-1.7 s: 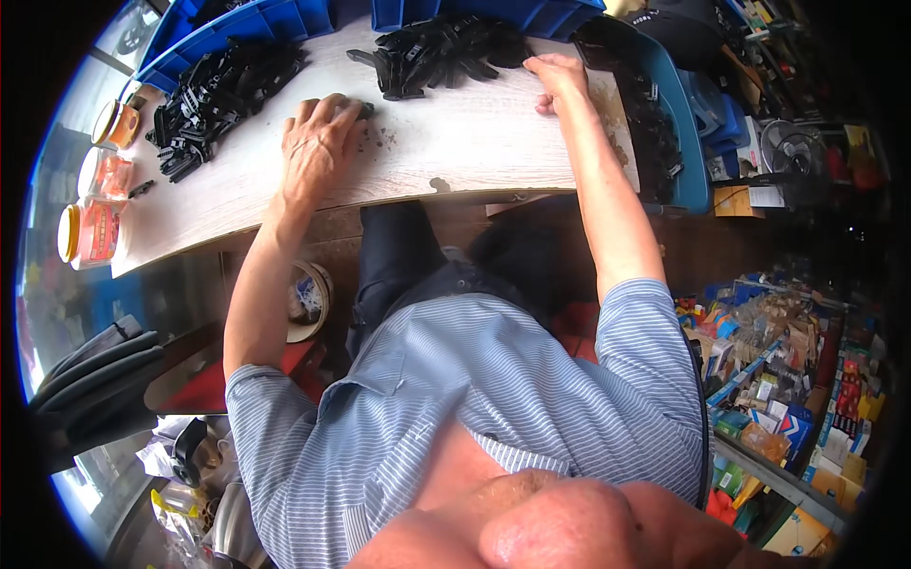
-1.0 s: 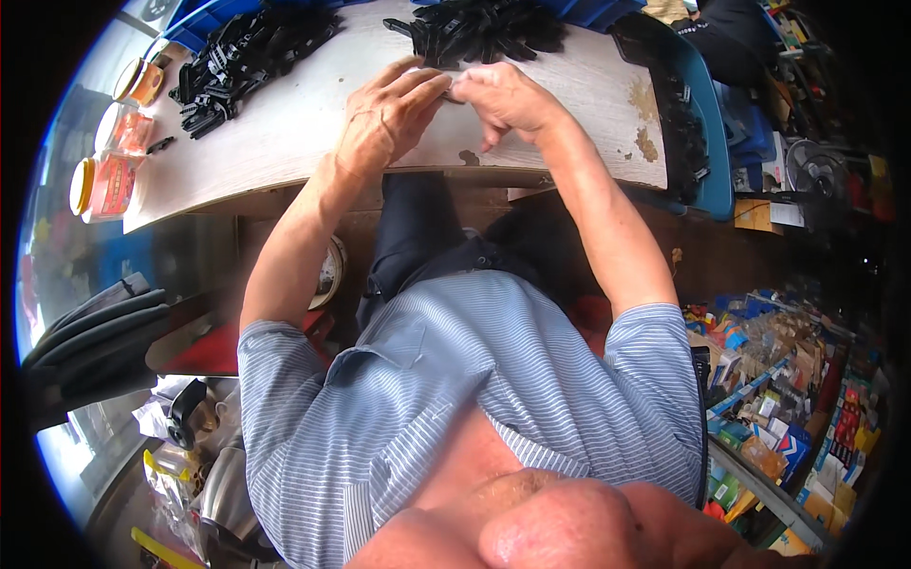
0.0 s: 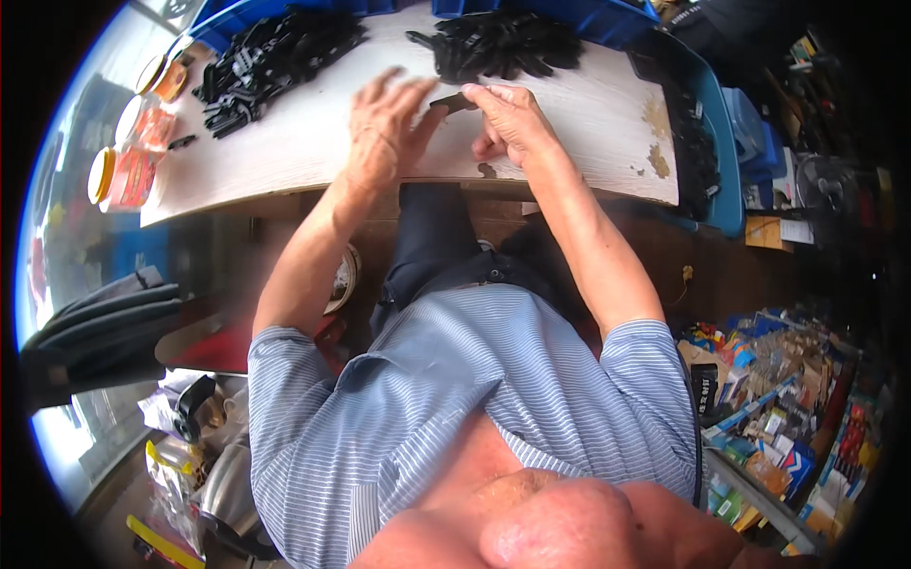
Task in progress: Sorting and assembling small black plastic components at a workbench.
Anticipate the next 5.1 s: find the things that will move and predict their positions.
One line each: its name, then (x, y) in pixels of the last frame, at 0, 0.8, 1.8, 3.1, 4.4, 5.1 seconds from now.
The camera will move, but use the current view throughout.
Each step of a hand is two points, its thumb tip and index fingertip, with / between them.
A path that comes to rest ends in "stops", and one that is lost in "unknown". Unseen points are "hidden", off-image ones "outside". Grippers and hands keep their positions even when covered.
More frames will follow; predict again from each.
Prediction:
black plastic clip base: hidden hidden hidden hidden (428, 108) (409, 121)
black plastic clip lever: hidden hidden hidden hidden (554, 62) (492, 89)
left hand: (432, 101)/(426, 72) (420, 127)/(443, 103) (445, 101)/(448, 97) (448, 108)/(449, 92) (410, 134)/(435, 112) (482, 87)/(482, 79)
right hand: (469, 87)/(468, 102) (560, 78)/(569, 74) (456, 105)/(454, 107) (477, 89)/(476, 108) (558, 72)/(569, 66) (507, 91)/(503, 89)

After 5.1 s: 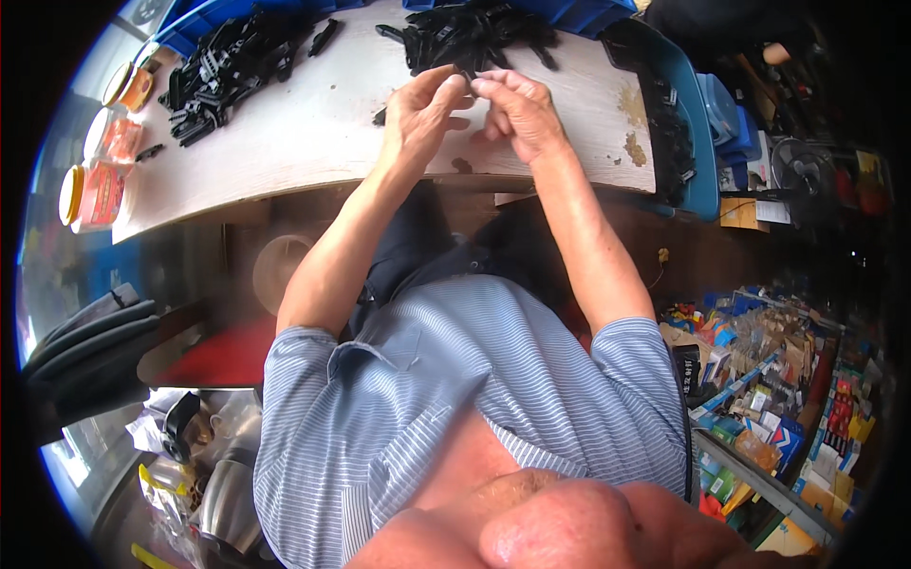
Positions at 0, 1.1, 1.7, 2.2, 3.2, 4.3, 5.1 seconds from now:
black plastic clip base: (382, 117) hidden (409, 102) hidden hidden hidden hidden
black plastic clip lever: (467, 81) (412, 101) (414, 96) hidden hidden hidden hidden
black plastic clip base: (323, 37) (323, 37) (323, 37) (345, 32) (431, 111) hidden (443, 103)
black plastic clip lever: hidden hidden hidden hidden (523, 70) (435, 107) (445, 95)
left hand: (457, 80)/(456, 71) (397, 119)/(404, 102) (400, 120)/(400, 96) (340, 51)/(343, 29) (418, 114)/(428, 76) (417, 125)/(424, 106) (317, 88)/(302, 89)
right hand: (482, 83)/(477, 81) (415, 97)/(428, 103) (423, 83)/(432, 99) (643, 72)/(633, 80) (532, 68)/(533, 78) (437, 99)/(451, 104) (467, 83)/(463, 97)

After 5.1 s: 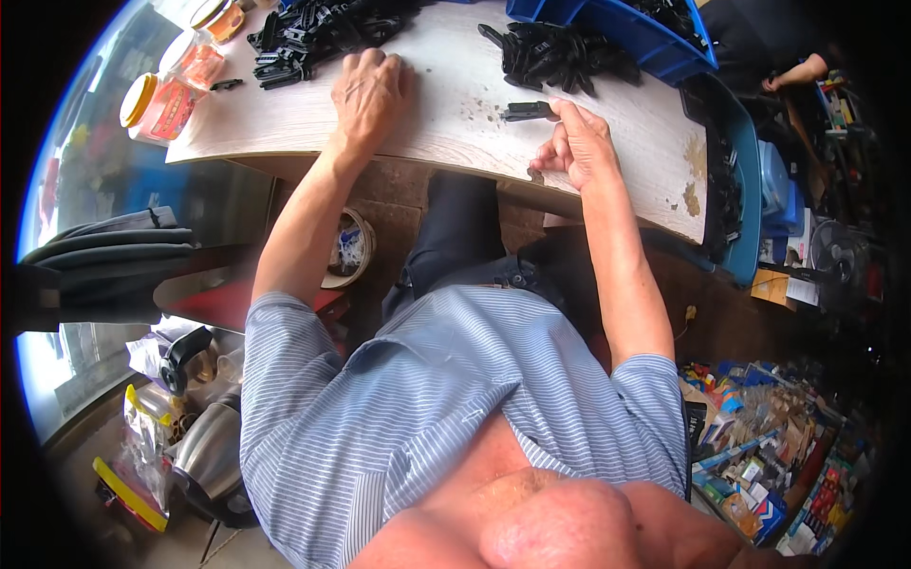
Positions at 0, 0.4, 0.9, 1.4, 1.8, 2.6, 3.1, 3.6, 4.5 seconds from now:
black plastic clip base: (528, 114) (529, 116) (562, 116) hidden hidden hidden hidden hidden hidden
black plastic clip lever: (531, 107) (532, 109) (566, 110) hidden hidden hidden hidden hidden hidden
black plastic clip base: hidden hidden hidden hidden (456, 78) (467, 91) hidden hidden (482, 107)
black plastic clip lever: hidden hidden hidden hidden hidden (531, 83) (548, 95) (550, 97) (457, 73)
left hand: (410, 68)/(395, 66) (386, 38)/(383, 22) (389, 38)/(396, 25) (432, 44)/(442, 31) (469, 94)/(475, 56) (443, 98)/(461, 84) (500, 122)/(505, 109) (492, 127)/(519, 108) (470, 87)/(463, 70)
right hand: (554, 100)/(547, 113) (558, 102)/(550, 118) (588, 108)/(577, 118) (719, 140)/(711, 148) (577, 96)/(585, 95) (534, 98)/(543, 98) (549, 110)/(555, 118) (550, 113)/(554, 120) (502, 108)/(505, 115)

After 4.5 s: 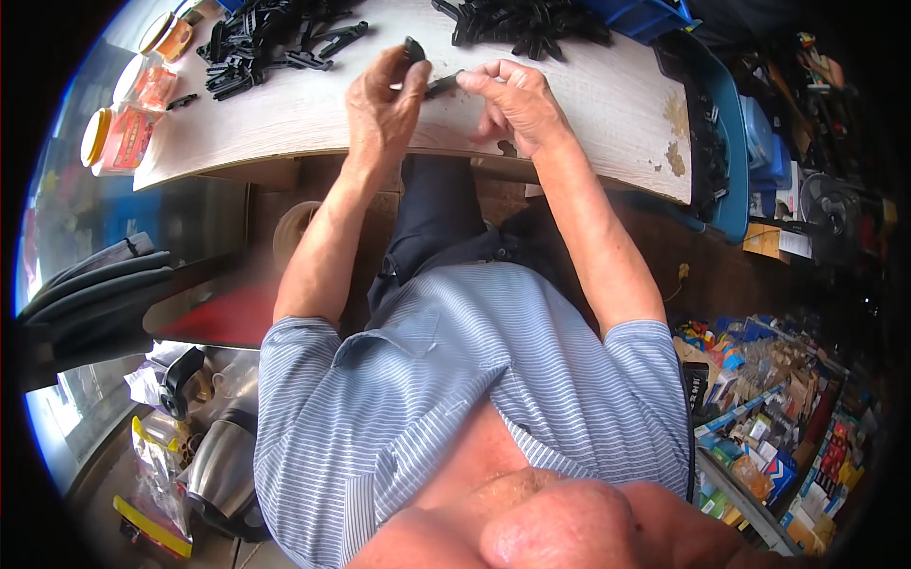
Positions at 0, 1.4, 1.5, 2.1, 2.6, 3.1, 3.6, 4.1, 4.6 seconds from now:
black plastic clip base: (443, 84) (455, 90) (459, 92) hidden hidden hidden hidden hidden hidden
black plastic clip lever: (413, 53) (459, 84) (465, 84) hidden hidden hidden hidden hidden hidden
black plastic clip base: hidden hidden hidden (384, 60) (442, 69) (461, 86) (461, 86) (467, 83) (473, 81)
black plastic clip lever: hidden hidden hidden hidden hidden (554, 53) (469, 64) (467, 83) (477, 75)
left hand: (428, 65)/(418, 49) (425, 92)/(433, 65) (409, 88)/(422, 61) (375, 86)/(395, 66) (422, 87)/(436, 67) (455, 74)/(457, 41) (460, 73)/(457, 67) (449, 91)/(458, 82) (450, 101)/(461, 72)
right hand: (464, 83)/(468, 89) (476, 73)/(485, 87) (485, 71)/(492, 87) (647, 81)/(648, 86) (547, 54)/(557, 53) (561, 63)/(561, 63) (479, 67)/(480, 65) (470, 74)/(481, 84) (474, 85)/(479, 72)

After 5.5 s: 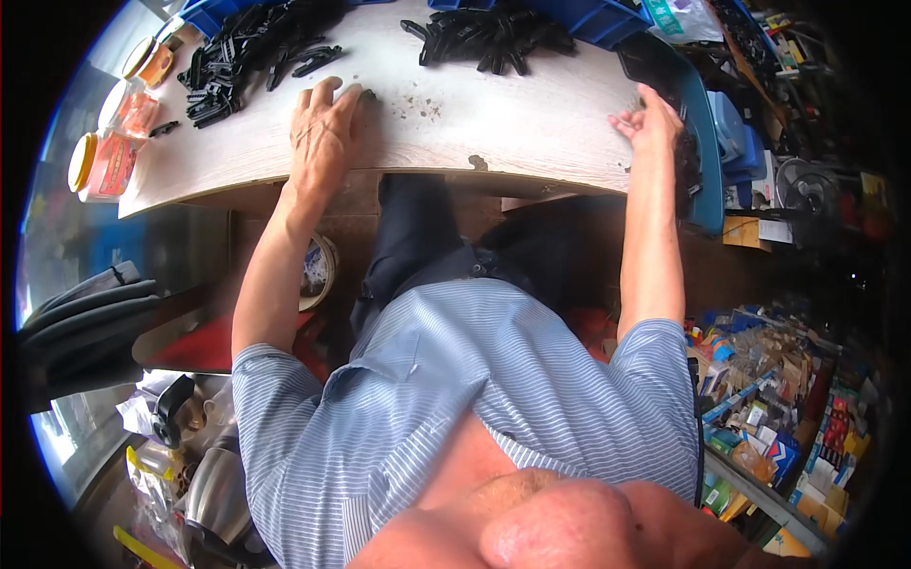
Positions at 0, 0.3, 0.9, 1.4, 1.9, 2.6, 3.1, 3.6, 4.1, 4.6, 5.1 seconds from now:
black plastic clip base: (362, 97) (413, 97) (406, 98) (400, 100) (449, 91) (507, 85) hidden hidden hidden hidden hidden
black plastic clip lever: hidden hidden (469, 74) (380, 78) (416, 96) (511, 79) hidden hidden hidden hidden hidden
black plastic clip base: hidden hidden hidden hidden hidden hidden (370, 80) (442, 102) stops
black plastic clip lever: hidden hidden hidden hidden hidden hidden hidden hidden hidden (536, 42) (442, 92)
left hand: (352, 108)/(354, 88) (406, 104)/(406, 88) (427, 89)/(417, 77) (387, 90)/(383, 82) (398, 115)/(408, 97) (317, 71)/(308, 55) (357, 91)/(357, 86) (425, 107)/(426, 101) (428, 108)/(428, 98) (424, 107)/(427, 85) (426, 102)/(433, 84)
right hand: (629, 83)/(632, 90) (524, 70)/(537, 74) (478, 89)/(479, 88) (415, 98)/(424, 103) (415, 95)/(428, 102) (531, 71)/(527, 81) (592, 66)/(595, 81) (516, 37)/(530, 45) (522, 33)/(535, 42) (541, 47)/(539, 58) (448, 87)/(451, 99)

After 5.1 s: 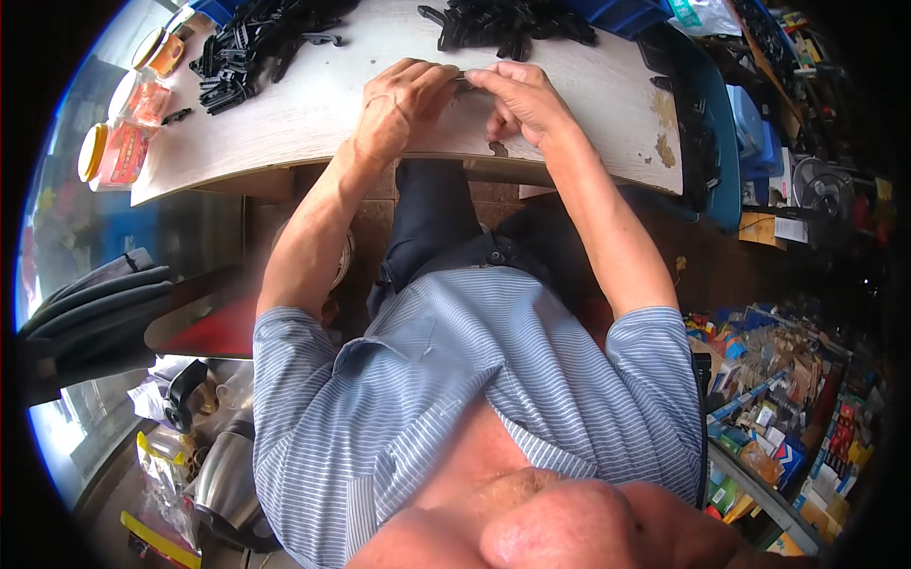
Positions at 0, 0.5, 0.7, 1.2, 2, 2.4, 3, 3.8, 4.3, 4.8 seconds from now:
black plastic clip base: (463, 87) (463, 88) (463, 89) (461, 90) (490, 82) (618, 75) hidden hidden hidden hidden
black plastic clip lever: (463, 78) (464, 83) (462, 85) (462, 84) (492, 75) (621, 70) hidden hidden hidden hidden
black plastic clip base: hidden hidden hidden hidden (316, 53) (348, 72) (466, 86) stops
black plastic clip lever: hidden hidden hidden hidden hidden hidden hidden (568, 38) (569, 48) (469, 79)
left hand: (446, 87)/(454, 70) (444, 91)/(452, 77) (444, 103)/(454, 83) (443, 99)/(448, 83) (307, 74)/(301, 61) (339, 86)/(339, 72) (444, 95)/(453, 85) (447, 97)/(455, 85) (450, 89)/(455, 69) (457, 89)/(458, 73)
right hand: (469, 73)/(471, 85) (465, 72)/(480, 84) (465, 76)/(480, 87) (463, 73)/(480, 85) (507, 64)/(503, 81) (634, 72)/(624, 85) (581, 39)/(597, 36) (578, 48)/(583, 56) (582, 56)/(581, 62) (475, 77)/(482, 79)

